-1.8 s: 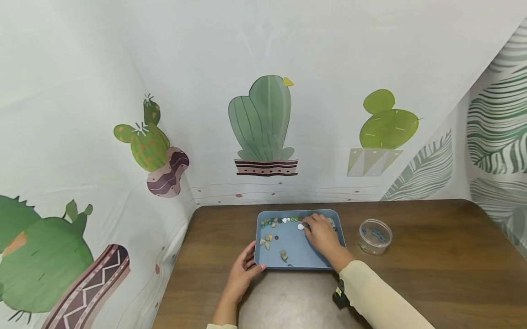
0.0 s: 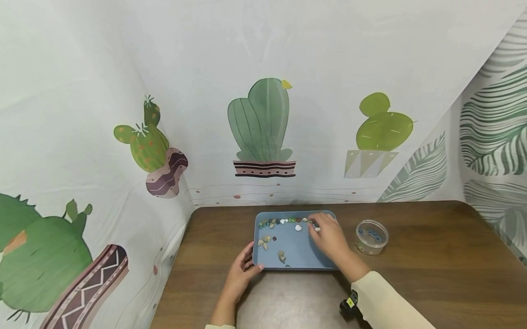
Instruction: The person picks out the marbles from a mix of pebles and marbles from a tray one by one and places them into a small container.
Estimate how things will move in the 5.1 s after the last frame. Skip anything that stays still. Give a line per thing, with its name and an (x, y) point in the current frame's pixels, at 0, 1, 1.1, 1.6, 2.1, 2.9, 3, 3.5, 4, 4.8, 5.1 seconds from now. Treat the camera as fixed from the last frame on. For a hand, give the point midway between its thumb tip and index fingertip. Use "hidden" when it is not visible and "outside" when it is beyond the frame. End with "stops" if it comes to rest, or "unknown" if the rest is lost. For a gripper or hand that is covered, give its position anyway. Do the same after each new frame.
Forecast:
green glass marble: (310, 221) (343, 226) (348, 228) (367, 232) hidden hidden hidden hidden hidden hidden hidden
right hand: (311, 223) (346, 228) (351, 229) (371, 234) (378, 235) (383, 234) (382, 234) (374, 234) (359, 238) (335, 240) (326, 239)

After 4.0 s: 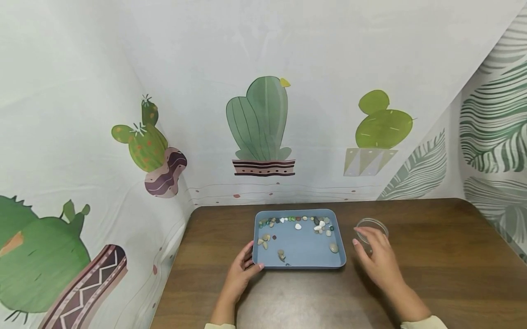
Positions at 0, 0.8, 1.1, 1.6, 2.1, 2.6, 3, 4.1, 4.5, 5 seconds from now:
right hand: (359, 237) (335, 239) (326, 238) (312, 235) (302, 231) (296, 227) stops

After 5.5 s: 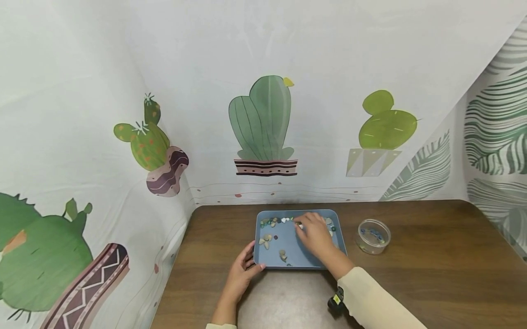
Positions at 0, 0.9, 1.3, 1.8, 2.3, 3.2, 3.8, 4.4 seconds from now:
green glass marble: (296, 223) (315, 224) (330, 226) (354, 230) (372, 232) hidden hidden hidden
right hand: (297, 224) (316, 227) (332, 229) (358, 232) (376, 236) (378, 234) (374, 234) (360, 234)

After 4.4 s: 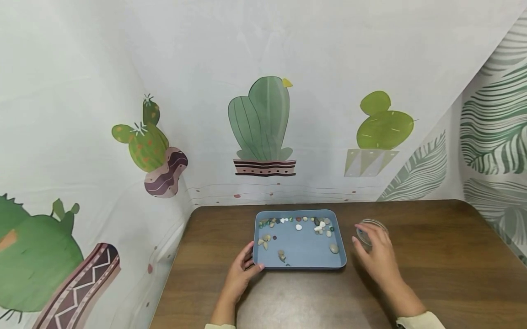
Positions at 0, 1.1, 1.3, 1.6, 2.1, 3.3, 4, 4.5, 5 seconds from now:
right hand: (359, 234) (327, 238) (322, 237) (315, 234) (303, 230) (292, 224) stops

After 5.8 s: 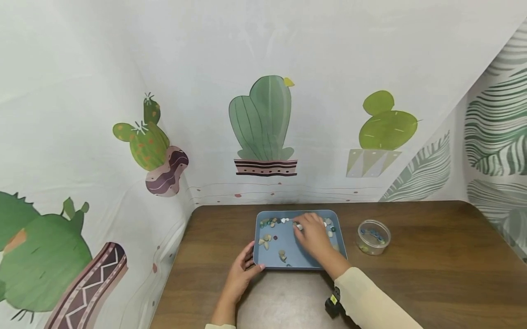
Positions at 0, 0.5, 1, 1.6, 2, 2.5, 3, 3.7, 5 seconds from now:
light green glass marble: (294, 223) (306, 224) (328, 225) (357, 230) (372, 232) (374, 233) hidden hidden hidden
right hand: (296, 225) (308, 226) (332, 228) (362, 232) (375, 235) (379, 237) (377, 233) (373, 234) (332, 240)

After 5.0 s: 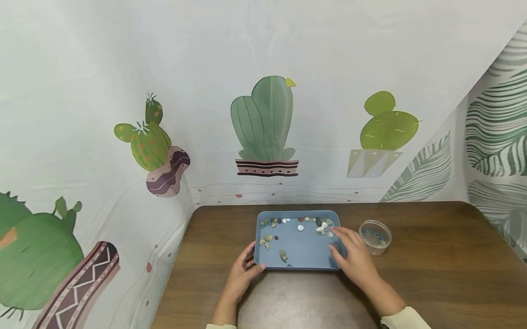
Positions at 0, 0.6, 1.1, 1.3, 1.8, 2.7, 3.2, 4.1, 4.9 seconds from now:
right hand: (333, 240) (310, 241) (295, 239) (289, 238) (277, 232) (270, 226) (270, 227) (271, 229) (273, 225)

